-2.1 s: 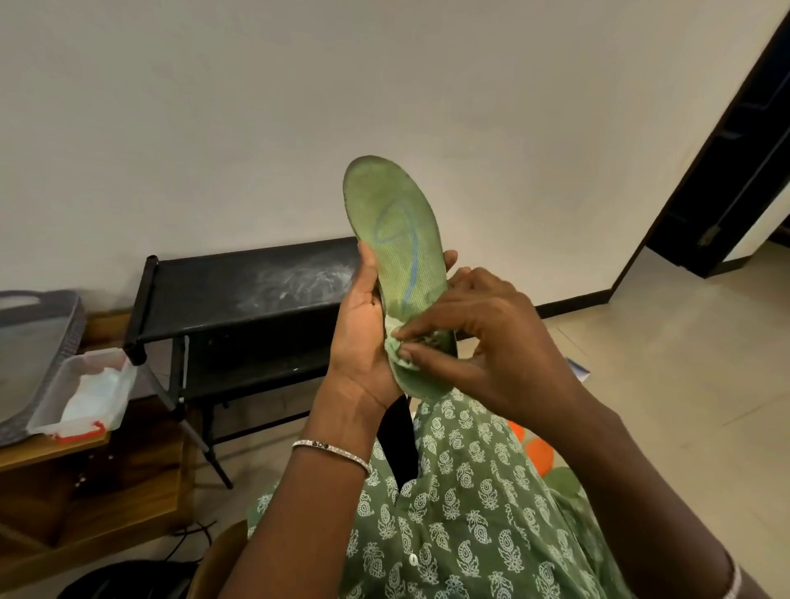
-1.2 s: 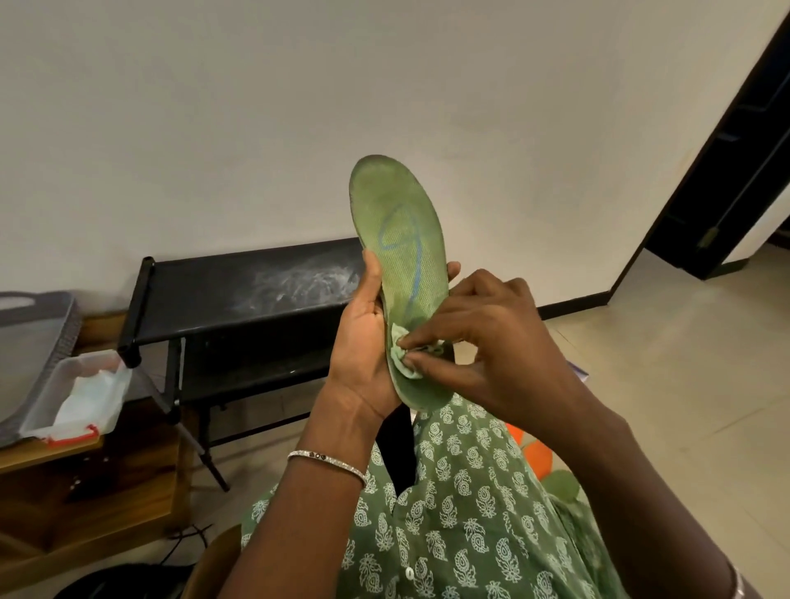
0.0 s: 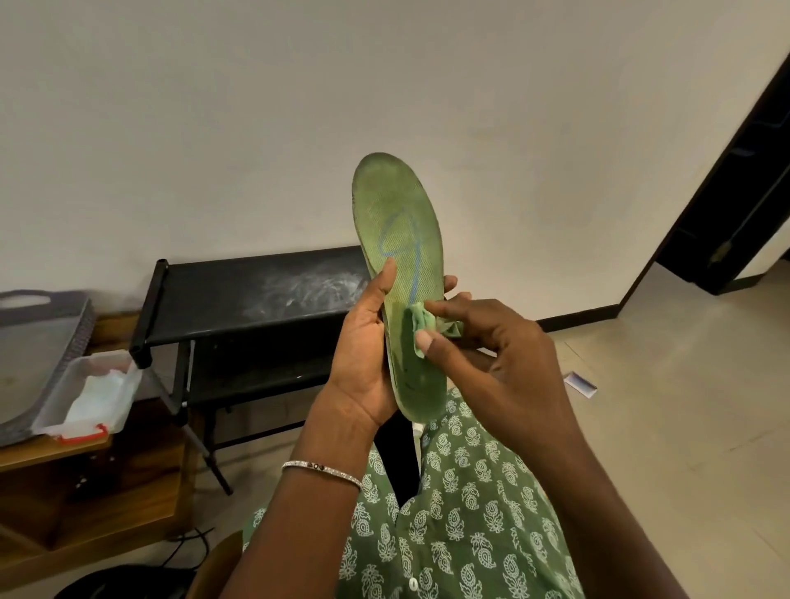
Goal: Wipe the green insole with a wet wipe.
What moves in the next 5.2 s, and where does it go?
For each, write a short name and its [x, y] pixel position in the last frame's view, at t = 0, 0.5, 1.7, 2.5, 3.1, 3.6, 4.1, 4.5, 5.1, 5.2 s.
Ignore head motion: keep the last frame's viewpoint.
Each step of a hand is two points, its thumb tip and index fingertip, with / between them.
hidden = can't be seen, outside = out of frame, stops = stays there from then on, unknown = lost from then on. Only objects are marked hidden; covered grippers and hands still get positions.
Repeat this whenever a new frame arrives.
green insole: [407, 282] [417, 286] [429, 274] [406, 285] [410, 285] [409, 283] [395, 283] [402, 281] [376, 282] [377, 288]
crumpled pale green wet wipe: [425, 325] [419, 340] [438, 305] [397, 358] [403, 353] [395, 367] [380, 364] [400, 334] [401, 367] [402, 372]
left hand: [397, 265]/[460, 287] [389, 259]/[462, 282] [409, 251]/[478, 268] [369, 246]/[451, 282] [373, 246]/[455, 280] [369, 245]/[464, 275] [358, 248]/[455, 280] [362, 244]/[458, 278] [342, 247]/[424, 259] [339, 246]/[423, 258]
right hand: [428, 338]/[426, 306] [422, 343]/[422, 320] [442, 314]/[442, 306] [410, 368]/[396, 349] [415, 369]/[405, 349] [406, 395]/[398, 369] [394, 389]/[384, 365] [415, 355]/[408, 332] [413, 385]/[405, 362] [416, 389]/[408, 366]

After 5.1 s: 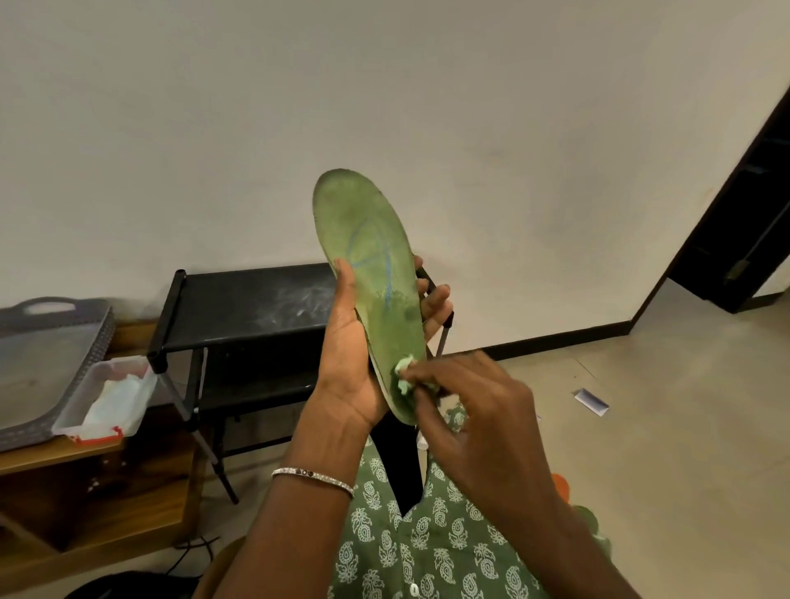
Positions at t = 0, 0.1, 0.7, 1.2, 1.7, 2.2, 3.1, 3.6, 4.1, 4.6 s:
green insole: [383, 293] [383, 298] [385, 301] [385, 299] [378, 297] [363, 302] [399, 303] [401, 297] [400, 299] [409, 306]
crumpled pale green wet wipe: [405, 374] [405, 379] [394, 382] [401, 392] [414, 369] [382, 386] [393, 379] [394, 368] stops
left hand: [351, 259]/[429, 272] [348, 258]/[429, 271] [351, 254]/[432, 268] [346, 256]/[434, 265] [337, 256]/[424, 265] [320, 261]/[406, 261] [361, 264]/[450, 293] [361, 265]/[450, 297] [358, 268]/[449, 298] [366, 275]/[446, 293]
right hand: [417, 392]/[409, 369] [419, 396]/[411, 374] [403, 382]/[391, 363] [408, 393]/[396, 377] [420, 373]/[411, 355] [394, 392]/[385, 373] [404, 388]/[392, 372] [405, 372]/[394, 358] [404, 366]/[391, 354] [398, 365]/[385, 351]

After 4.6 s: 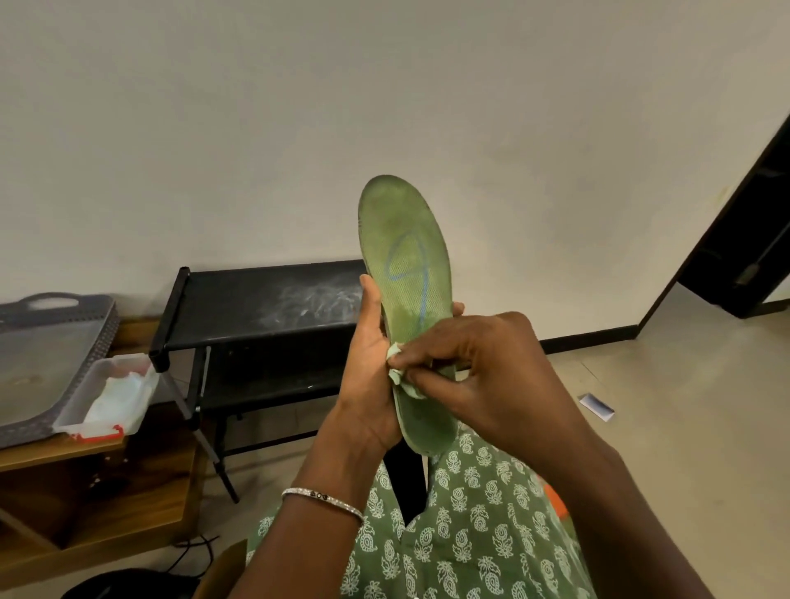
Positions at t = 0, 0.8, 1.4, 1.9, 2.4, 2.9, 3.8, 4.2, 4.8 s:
crumpled pale green wet wipe: [399, 368] [410, 311] [406, 331] [407, 336] [408, 345] [431, 310] [424, 311] [419, 322] [424, 300]
left hand: [372, 276]/[454, 296] [386, 279]/[456, 288] [374, 277]/[453, 294] [368, 276]/[451, 296] [371, 273]/[458, 296] [383, 273]/[450, 287] [391, 278]/[460, 289] [387, 276]/[455, 291] [397, 281]/[463, 290]
right hand: [404, 370]/[391, 356] [423, 319]/[410, 304] [419, 347]/[407, 325] [417, 359]/[412, 339] [415, 358]/[406, 341] [449, 317]/[439, 294] [429, 322]/[433, 303] [424, 330]/[428, 320] [437, 312]/[442, 304]

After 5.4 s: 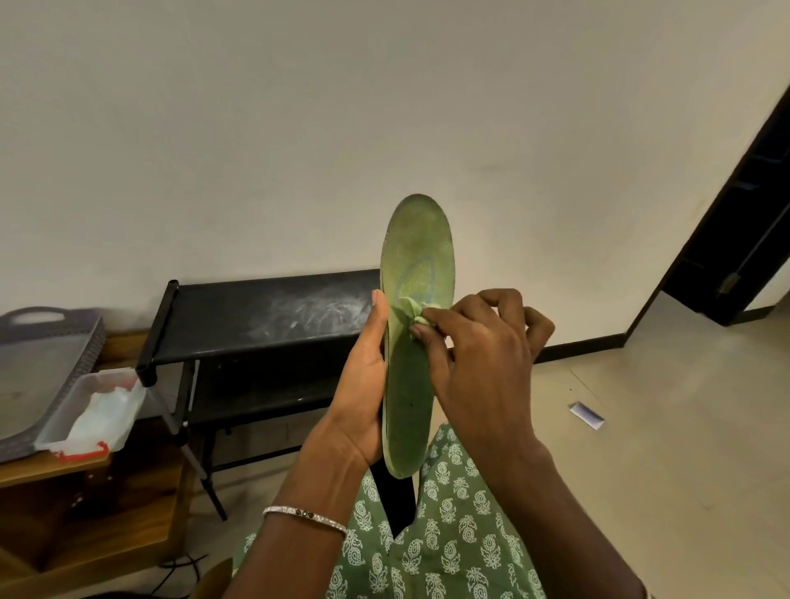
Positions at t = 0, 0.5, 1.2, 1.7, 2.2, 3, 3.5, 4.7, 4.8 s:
crumpled pale green wet wipe: [412, 312] [414, 314] [405, 334] [415, 321] [419, 316] [418, 367] [404, 395] [435, 318] [442, 312]
left hand: [384, 299]/[446, 311] [384, 299]/[447, 311] [379, 297]/[439, 315] [390, 301]/[446, 314] [390, 300]/[447, 310] [372, 296]/[438, 320] [359, 293]/[427, 312] [391, 303]/[446, 318] [398, 304]/[452, 317]
right hand: [425, 325]/[428, 321] [432, 327]/[430, 322] [411, 349]/[417, 335] [425, 336]/[428, 324] [431, 328]/[434, 323] [419, 372]/[429, 361] [398, 397]/[409, 388] [441, 329]/[448, 316] [448, 323]/[453, 314]

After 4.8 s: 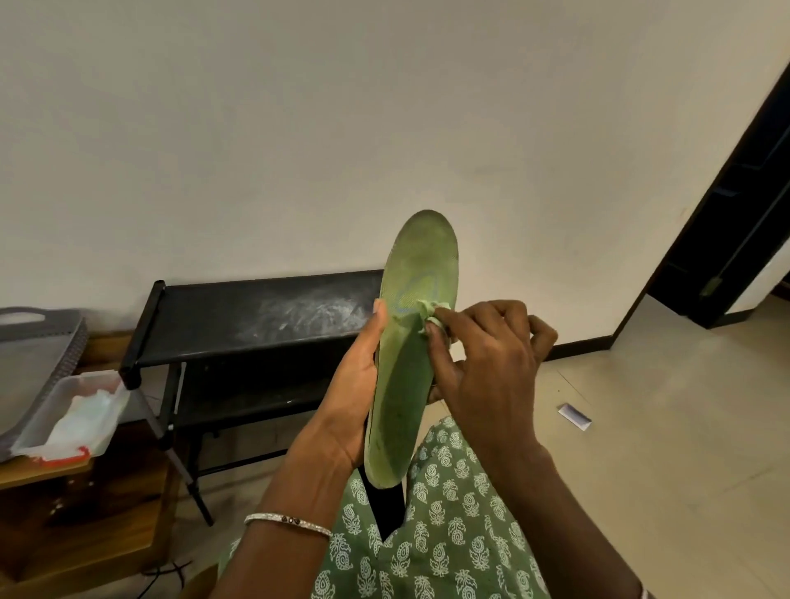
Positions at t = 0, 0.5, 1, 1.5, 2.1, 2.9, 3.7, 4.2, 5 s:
green insole: [406, 343] [407, 345] [402, 347] [406, 344] [404, 343] [409, 344] [409, 345] [413, 348] [419, 354]
crumpled pale green wet wipe: [431, 314] [440, 316] [438, 325] [443, 319] [422, 357] [445, 331] [402, 364] [409, 361] [442, 313]
left hand: [387, 306]/[441, 319] [383, 304]/[438, 321] [378, 303]/[435, 320] [381, 305]/[436, 319] [382, 306]/[441, 328] [382, 306]/[436, 321] [387, 309]/[436, 329] [391, 311]/[437, 332] [401, 316]/[441, 326]
right hand: [436, 324]/[441, 316] [445, 323]/[450, 315] [442, 329]/[443, 324] [447, 324]/[450, 318] [422, 361]/[429, 353] [450, 334]/[455, 328] [403, 372]/[410, 363] [407, 373]/[415, 363] [449, 326]/[454, 320]

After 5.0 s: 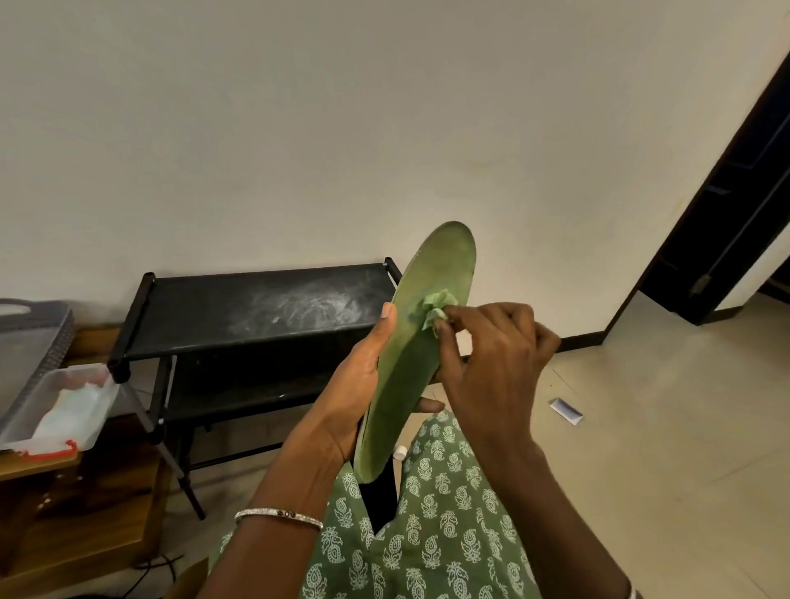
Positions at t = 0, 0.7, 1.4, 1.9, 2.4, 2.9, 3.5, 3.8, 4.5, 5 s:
crumpled pale green wet wipe: [436, 308] [438, 316] [411, 350] [403, 363] [412, 360] [420, 356] [456, 321] [424, 350] [447, 337] [414, 345]
left hand: [395, 310]/[435, 321] [397, 311]/[440, 326] [393, 311]/[442, 331] [391, 315]/[443, 335] [395, 316]/[446, 336] [397, 314]/[450, 335] [394, 310]/[443, 328] [390, 311]/[443, 334] [395, 313]/[446, 334] [393, 311]/[450, 334]
right hand: [443, 321]/[448, 315] [439, 330]/[450, 332] [413, 362]/[423, 353] [411, 381]/[414, 355] [439, 355]/[430, 349] [448, 358]/[439, 343] [501, 333]/[474, 307] [457, 348]/[441, 335] [484, 350]/[462, 326] [434, 361]/[427, 335]

